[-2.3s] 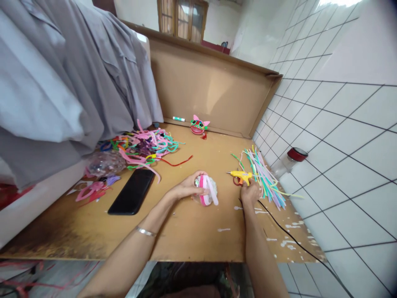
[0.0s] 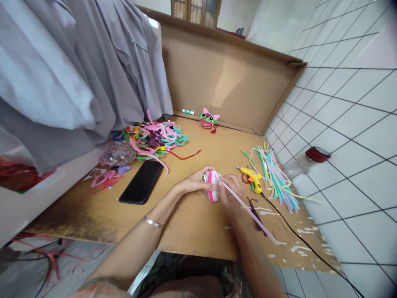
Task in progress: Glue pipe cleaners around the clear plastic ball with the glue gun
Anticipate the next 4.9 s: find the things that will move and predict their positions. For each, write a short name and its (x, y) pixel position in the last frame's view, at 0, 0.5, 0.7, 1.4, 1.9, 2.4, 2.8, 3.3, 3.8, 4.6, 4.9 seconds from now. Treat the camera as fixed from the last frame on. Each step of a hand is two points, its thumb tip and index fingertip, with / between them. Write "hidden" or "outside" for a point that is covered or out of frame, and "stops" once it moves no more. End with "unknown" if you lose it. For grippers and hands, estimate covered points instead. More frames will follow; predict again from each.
light pink pipe cleaner: (244, 206) (244, 206) (245, 207) (246, 207) (239, 215) stops

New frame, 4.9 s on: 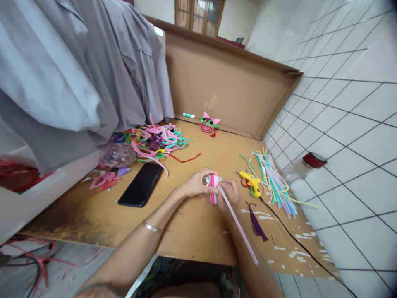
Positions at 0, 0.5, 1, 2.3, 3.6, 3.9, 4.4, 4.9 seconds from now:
clear plastic ball with pink bands: (212, 188) (213, 188) (215, 191) (216, 189) (210, 180) stops
yellow hot glue gun: (252, 180) (252, 180) (252, 180) (252, 180) (243, 168) (232, 170) stops
light pink pipe cleaner: (236, 221) (237, 222) (236, 223) (230, 208) (212, 166) (214, 170) stops
left hand: (152, 193)/(152, 178) (151, 202)/(153, 179) (150, 208)/(153, 179) (149, 197)/(149, 175) (149, 190)/(146, 172) stops
right hand: (153, 188)/(151, 185) (153, 188)/(151, 184) (153, 188)/(152, 184) (159, 186)/(158, 177) (178, 178)/(185, 174) (170, 180)/(177, 175) stops

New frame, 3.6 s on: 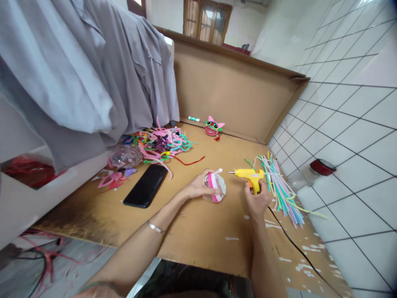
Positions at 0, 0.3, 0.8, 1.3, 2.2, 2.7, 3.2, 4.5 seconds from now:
yellow hot glue gun: (250, 175) (239, 177) stops
light pink pipe cleaner: (218, 172) (219, 176) (222, 181) (220, 178) (222, 182) stops
right hand: (181, 183)/(189, 179) (173, 185)/(181, 180) (174, 185)/(180, 181) stops

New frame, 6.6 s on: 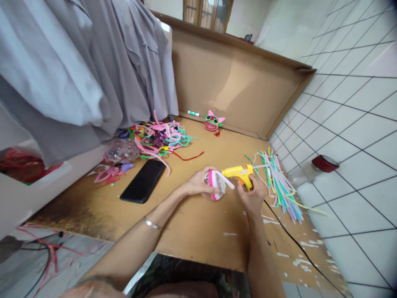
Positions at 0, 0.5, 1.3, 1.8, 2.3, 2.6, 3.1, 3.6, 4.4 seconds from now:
clear plastic ball with pink bands: (215, 185) (215, 184) (222, 193) (219, 185) (215, 181) (213, 181) (214, 186) stops
yellow hot glue gun: (239, 173) (243, 174) (275, 190) (265, 182) (261, 184) stops
light pink pipe cleaner: (225, 179) (225, 179) (231, 188) (231, 178) (241, 186) (240, 196) (241, 204) stops
right hand: (173, 182)/(179, 176) (176, 182)/(177, 178) (189, 182)/(195, 185) (186, 182)/(189, 176) (162, 180)/(157, 176) (158, 185)/(154, 182) (154, 183)/(152, 183) stops

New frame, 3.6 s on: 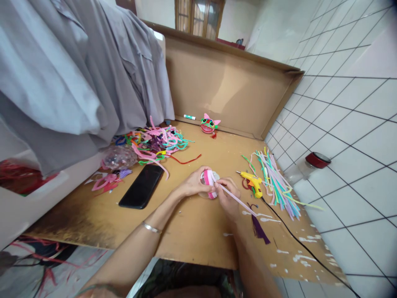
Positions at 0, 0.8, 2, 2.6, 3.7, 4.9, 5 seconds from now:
left hand: (148, 190)/(145, 172) (149, 191)/(145, 172) (142, 170)/(145, 174) (142, 169)/(144, 174) (143, 175)/(144, 174) (146, 194)/(147, 173) (146, 194)/(147, 173)

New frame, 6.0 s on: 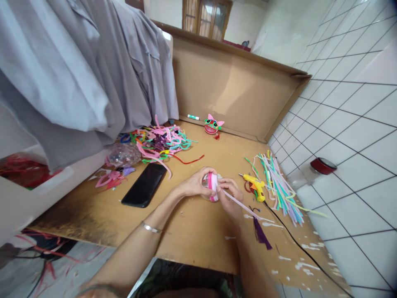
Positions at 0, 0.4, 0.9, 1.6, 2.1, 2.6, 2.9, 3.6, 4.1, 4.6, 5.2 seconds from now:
yellow hot glue gun: (256, 184) (256, 184) (256, 184) (256, 184) (256, 184) (256, 184) (256, 184) (256, 184) (258, 186) (257, 183) (245, 170)
light pink pipe cleaner: (239, 203) (236, 202) (237, 202) (239, 205) (239, 206) (238, 205) (238, 205) (225, 203) (231, 188) (227, 179) (215, 169)
left hand: (148, 195)/(149, 177) (148, 195)/(150, 177) (148, 195)/(150, 178) (148, 195)/(150, 175) (148, 196)/(151, 177) (148, 195)/(151, 178) (150, 198)/(152, 178) (150, 197)/(152, 175) (151, 189)/(147, 171) stops
right hand: (153, 188)/(151, 190) (153, 187)/(151, 189) (153, 188)/(151, 189) (153, 189)/(151, 189) (152, 189)/(150, 189) (153, 189)/(151, 189) (154, 188)/(151, 188) (153, 188)/(150, 183) (178, 180)/(181, 178) (182, 184)/(195, 190) (179, 181)/(185, 175)

